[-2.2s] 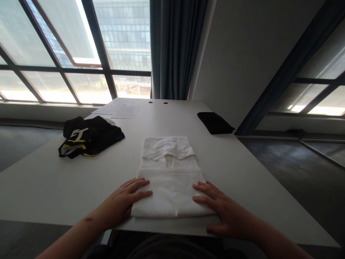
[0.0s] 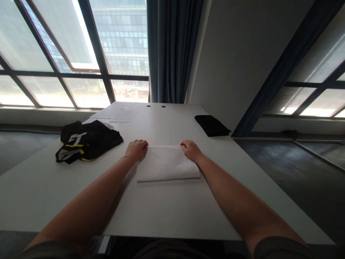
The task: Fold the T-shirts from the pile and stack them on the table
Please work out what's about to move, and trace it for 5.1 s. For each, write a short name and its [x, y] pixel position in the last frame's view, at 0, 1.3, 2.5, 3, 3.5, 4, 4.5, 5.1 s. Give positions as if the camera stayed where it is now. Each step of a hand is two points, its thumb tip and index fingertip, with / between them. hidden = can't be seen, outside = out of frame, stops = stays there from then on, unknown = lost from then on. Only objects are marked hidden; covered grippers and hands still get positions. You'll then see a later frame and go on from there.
white T-shirt: [167, 163] [163, 170] [191, 122] [205, 119] [211, 118] [211, 122] stops
black T-shirt with white and yellow print: [86, 144] [86, 144] [86, 144] [86, 144] [86, 144] [86, 144] [91, 141] [148, 147]
left hand: [149, 145]/[149, 147] [159, 150]/[156, 154] [158, 151]/[155, 156] [161, 156]/[161, 156] [169, 163]/[175, 154] [139, 145]/[138, 136] [84, 135]/[78, 134] [156, 163]/[164, 153]
right hand: [183, 145]/[181, 146] [179, 150]/[177, 139] [201, 113]/[192, 108] unknown

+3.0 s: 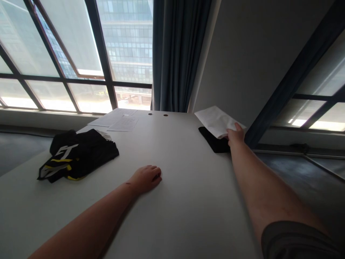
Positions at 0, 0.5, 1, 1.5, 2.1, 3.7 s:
white T-shirt: [216, 143] [220, 137] [220, 141] stops
black T-shirt with white and yellow print: [75, 158] [75, 158] [75, 158] [80, 156] [145, 167] [153, 179]
left hand: [160, 178]/[159, 178] [169, 190]/[176, 177] [136, 162]/[135, 151] [72, 149]/[68, 147] [153, 191]/[164, 177] [144, 166]/[146, 163]

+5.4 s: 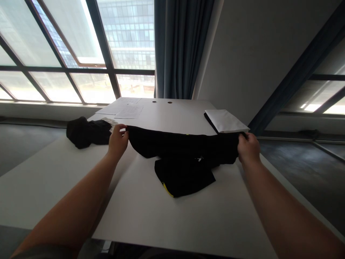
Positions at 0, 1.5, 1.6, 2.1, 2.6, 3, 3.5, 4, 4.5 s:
black T-shirt with white and yellow print: [182, 155] [180, 159] [181, 157] [169, 149] [167, 149] [167, 154] [174, 178] [174, 176] [175, 175]
left hand: [128, 132]/[128, 128] [159, 166]/[160, 164] [155, 155]/[157, 155] [133, 137]/[136, 136] [158, 156]/[161, 156] [140, 138]/[140, 142] [155, 156]/[157, 148] stops

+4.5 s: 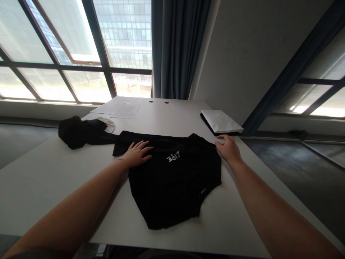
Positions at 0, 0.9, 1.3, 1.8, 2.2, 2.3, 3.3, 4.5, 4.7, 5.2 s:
black T-shirt with white and yellow print: [171, 175] [157, 167] [163, 153] [171, 174] [175, 184] [176, 184] [172, 181] [169, 174] [168, 170] [168, 166]
left hand: [151, 156]/[153, 147] [134, 146]/[127, 145] [140, 153]/[139, 151] [164, 189]/[164, 192] [159, 157]/[160, 147] [158, 155]/[159, 147] [148, 149]/[145, 142] [142, 134]/[140, 129] unknown
right hand: [217, 142]/[216, 139] [186, 188]/[184, 190] [203, 153]/[200, 153] [191, 160]/[188, 154] [189, 160]/[179, 155] [190, 160]/[180, 155] [204, 153]/[203, 151] [190, 135]/[192, 131] [189, 133]/[191, 129] [191, 135]/[195, 131]

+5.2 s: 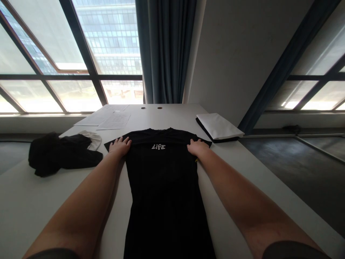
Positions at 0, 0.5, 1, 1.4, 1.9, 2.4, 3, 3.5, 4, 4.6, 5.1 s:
black T-shirt with white and yellow print: [164, 183] [165, 184] [166, 189] [163, 197] [162, 209] [161, 220] [164, 204] [165, 188] [166, 181] stops
left hand: [131, 140]/[128, 137] [141, 143]/[138, 137] [140, 154]/[138, 148] [126, 183]/[126, 172] [120, 221]/[122, 208] outside [149, 154]/[148, 148] [153, 139]/[148, 134] [151, 133]/[147, 130] [165, 152]/[165, 144] [156, 142]/[153, 137]
right hand: [188, 144]/[192, 139] [190, 140]/[194, 136] [181, 153]/[181, 145] [187, 185]/[190, 183] [197, 215]/[200, 215] outside [178, 150]/[179, 146] [177, 137]/[179, 133] [177, 132]/[180, 128] [176, 130]/[179, 127] [167, 136]/[170, 131]

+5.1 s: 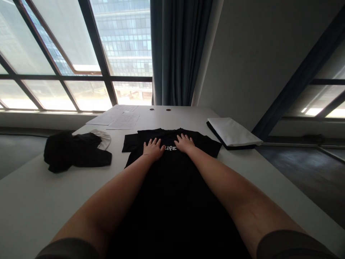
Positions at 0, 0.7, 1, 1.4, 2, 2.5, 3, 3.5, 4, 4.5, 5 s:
left hand: [165, 145]/[161, 139] [148, 136]/[143, 133] [129, 141]/[120, 140] [127, 135]/[124, 134] [157, 148]/[153, 139] [156, 147]/[153, 139] unknown

